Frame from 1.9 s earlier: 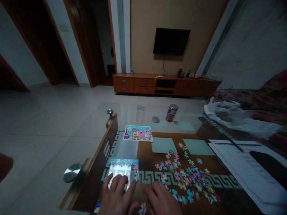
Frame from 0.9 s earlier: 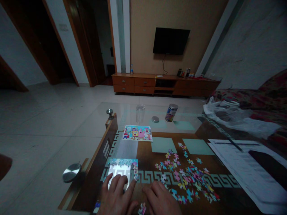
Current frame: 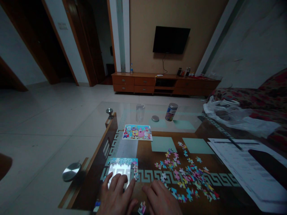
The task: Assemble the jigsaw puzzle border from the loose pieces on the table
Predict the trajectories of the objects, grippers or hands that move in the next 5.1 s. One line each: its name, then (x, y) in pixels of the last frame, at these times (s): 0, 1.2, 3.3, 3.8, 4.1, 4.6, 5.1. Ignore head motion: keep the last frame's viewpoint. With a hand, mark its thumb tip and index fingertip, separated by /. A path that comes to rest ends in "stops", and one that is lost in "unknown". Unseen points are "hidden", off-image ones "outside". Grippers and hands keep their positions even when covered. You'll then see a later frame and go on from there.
pale pink edge puzzle piece: hidden hidden hidden hidden (207, 171) (208, 171) (174, 167)
right hand: (151, 197)/(143, 192) (151, 197)/(143, 193) (143, 196)/(145, 197) (212, 166)/(204, 164) (209, 172)/(205, 167) (210, 172)/(211, 173) (174, 168)/(172, 167)

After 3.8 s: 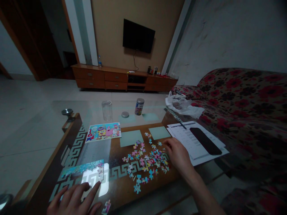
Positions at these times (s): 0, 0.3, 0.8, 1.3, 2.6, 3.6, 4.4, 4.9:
pale pink edge puzzle piece: hidden (164, 150) (165, 150) (138, 156) (98, 185) hidden (101, 184) (99, 184)
right hand: (167, 145)/(162, 145) (166, 151)/(164, 148) (167, 151)/(167, 151) (138, 156)/(137, 156) (102, 182)/(100, 188) (93, 198)/(88, 202) (109, 183)/(106, 182) (108, 183)/(103, 181)

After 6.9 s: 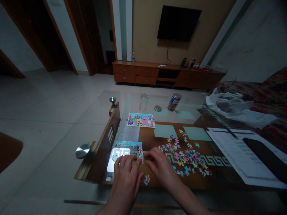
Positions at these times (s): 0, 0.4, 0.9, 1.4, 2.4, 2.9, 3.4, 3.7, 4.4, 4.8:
left hand: (139, 170)/(143, 161) (137, 171)/(143, 167) (137, 172)/(143, 166) (137, 173)/(142, 170) (138, 173)/(142, 172) (139, 173)/(142, 174) (139, 173)/(142, 174) (139, 174)/(143, 172) (140, 174)/(143, 168) (136, 174)/(142, 169)

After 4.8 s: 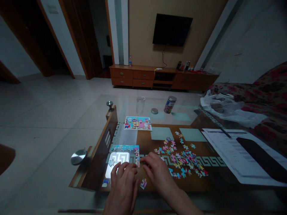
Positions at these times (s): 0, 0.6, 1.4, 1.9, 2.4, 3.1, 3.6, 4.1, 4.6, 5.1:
pink and purple puzzle piece: (143, 183) (143, 183) (143, 182) (142, 197) (140, 187) (137, 174) (134, 172) (130, 171) (128, 170) (131, 182)
left hand: (133, 178)/(139, 173) (128, 182)/(138, 177) (141, 196)/(145, 190) (140, 206)/(146, 208) unknown
right hand: (146, 166)/(140, 164) (147, 168)/(138, 168) (148, 182)/(144, 179) (148, 189)/(144, 192) (150, 184)/(145, 187) (140, 172)/(139, 178) (145, 170)/(143, 173) (136, 168)/(129, 167) (136, 170)/(128, 168) (137, 185)/(129, 180)

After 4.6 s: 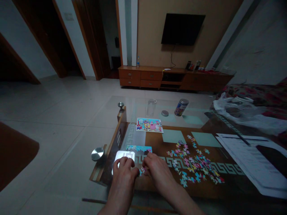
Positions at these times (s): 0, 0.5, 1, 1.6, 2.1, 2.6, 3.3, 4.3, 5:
pink and purple puzzle piece: (143, 170) (147, 182) (151, 179) (152, 171) stops
left hand: (133, 171)/(138, 174) (130, 174)/(138, 171) (141, 181)/(150, 178) (142, 182)/(151, 177) (145, 180)/(152, 169) (154, 184)/(154, 167) (149, 178)/(151, 168) (121, 182)/(130, 164) (121, 181)/(126, 163)
right hand: (151, 171)/(143, 168) (153, 185)/(145, 180) (158, 183)/(153, 177) (158, 175)/(153, 170) (157, 171)/(155, 169) (159, 169)/(157, 169) (161, 168)/(158, 170) (171, 159)/(167, 160) (137, 189)/(130, 180)

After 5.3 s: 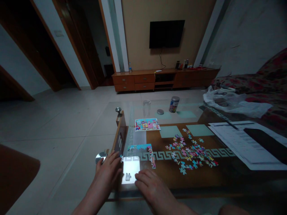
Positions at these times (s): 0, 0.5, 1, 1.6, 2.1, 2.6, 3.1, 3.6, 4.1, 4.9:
dark blue and white puzzle piece: (128, 177) (118, 172) (116, 171) (112, 170) stops
left hand: (117, 169)/(123, 161) (115, 173)/(122, 172) (125, 168)/(128, 168) (144, 178)/(151, 169) (147, 181)/(153, 171) (149, 181)/(152, 174) (152, 181)/(153, 173) stops
right hand: (137, 190)/(133, 187) (136, 193)/(133, 191) (144, 175)/(142, 176) (164, 168)/(156, 167) (164, 168)/(157, 169) (161, 171)/(154, 173) (162, 168)/(156, 169) (162, 170)/(154, 169) (162, 173)/(156, 175) (160, 171)/(154, 171)

